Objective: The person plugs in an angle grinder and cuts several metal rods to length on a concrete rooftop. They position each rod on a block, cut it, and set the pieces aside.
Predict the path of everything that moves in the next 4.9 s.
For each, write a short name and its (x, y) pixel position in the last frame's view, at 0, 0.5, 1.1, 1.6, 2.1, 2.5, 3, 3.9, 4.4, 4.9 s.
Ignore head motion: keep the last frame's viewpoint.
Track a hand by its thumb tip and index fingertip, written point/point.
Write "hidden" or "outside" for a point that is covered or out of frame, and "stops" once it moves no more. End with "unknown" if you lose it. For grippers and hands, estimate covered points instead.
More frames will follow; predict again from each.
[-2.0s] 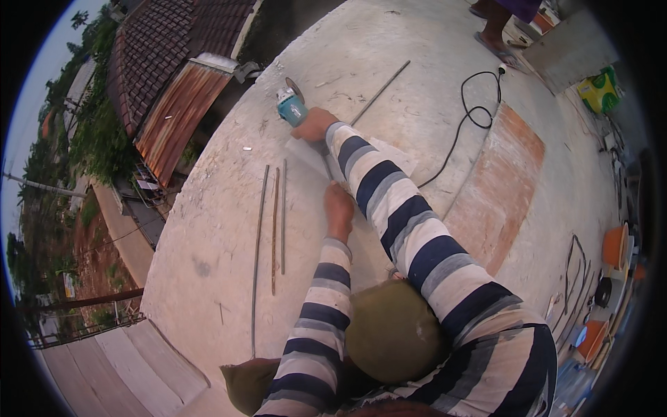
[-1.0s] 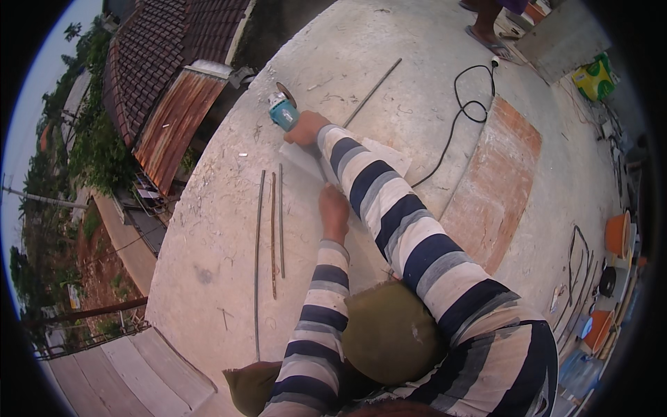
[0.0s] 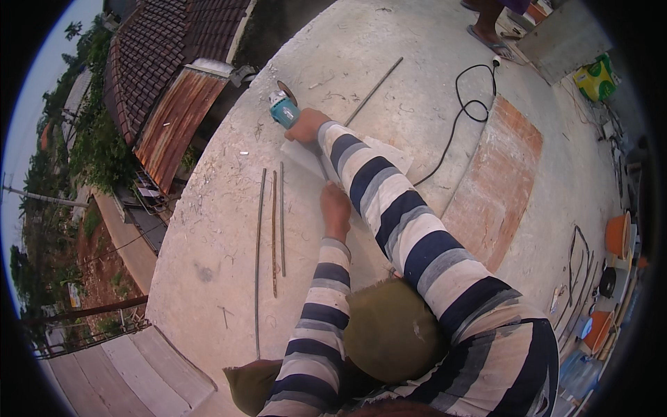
teal angle grinder: (287, 114) (285, 114) (289, 114) (286, 114) (287, 114) (287, 114) (286, 114) (287, 114) (283, 113) (293, 101)
right hand: (289, 138)/(303, 129) (287, 138)/(303, 129) (290, 138)/(304, 130) (289, 138)/(302, 129) (289, 137)/(305, 129) (290, 138)/(303, 129) (289, 138)/(303, 130) (290, 137)/(303, 129) (288, 137)/(301, 130) (296, 124)/(309, 117)

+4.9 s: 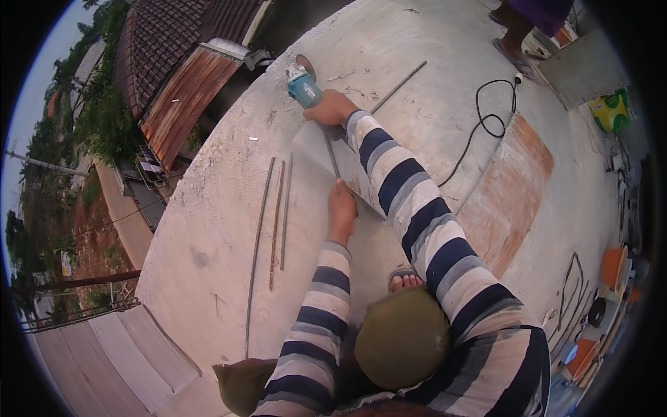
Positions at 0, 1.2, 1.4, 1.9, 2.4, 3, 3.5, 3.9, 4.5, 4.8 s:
teal angle grinder: (305, 92) (303, 115) (299, 116) (304, 111) (305, 110) (305, 108) (304, 108) (303, 107) (350, 90) (368, 93)
short grey metal rod: (330, 150) (312, 160) (308, 155) (310, 151) (308, 149) (308, 147) (308, 146) (309, 144) (307, 154) (302, 161)
left hand: (336, 179)/(346, 189) (310, 182)/(319, 194) (305, 182)/(314, 195) (307, 179)/(316, 191) (303, 178)/(314, 189) (303, 176)/(311, 190) (304, 174)/(312, 192) (304, 173)/(313, 190) (307, 193)/(310, 204) (302, 201)/(304, 209)
right hand: (306, 116)/(320, 110) (316, 142)/(325, 120) (313, 141)/(321, 120) (314, 135)/(324, 117) (314, 134)/(324, 120) (312, 134)/(323, 124) (310, 132)/(322, 122) (311, 132)/(321, 121) (349, 117)/(356, 109) (367, 119)/(371, 110)

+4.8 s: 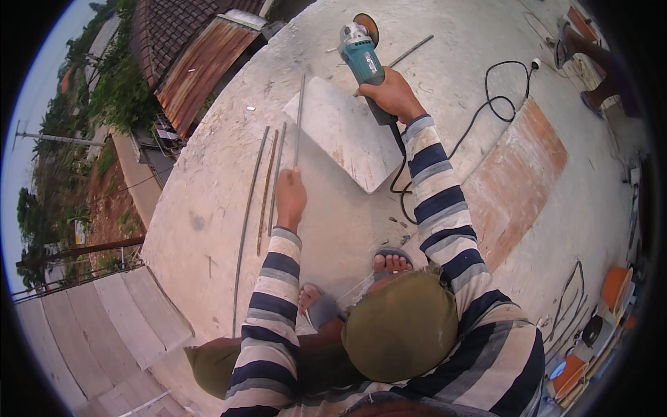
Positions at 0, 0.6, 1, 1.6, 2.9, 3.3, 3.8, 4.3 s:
teal angle grinder: (365, 65) (294, 84) (296, 79) stops
short grey metal rod: (299, 129) (314, 135) (316, 130) stops
left hand: (296, 168)/(298, 176) (313, 160)/(323, 167) (316, 154)/(327, 160) (319, 150)/(329, 157) stops
right hand: (361, 90)/(368, 82) (299, 111)/(316, 94) (298, 103)/(316, 87) (297, 101)/(317, 86) (300, 102)/(315, 92) stops

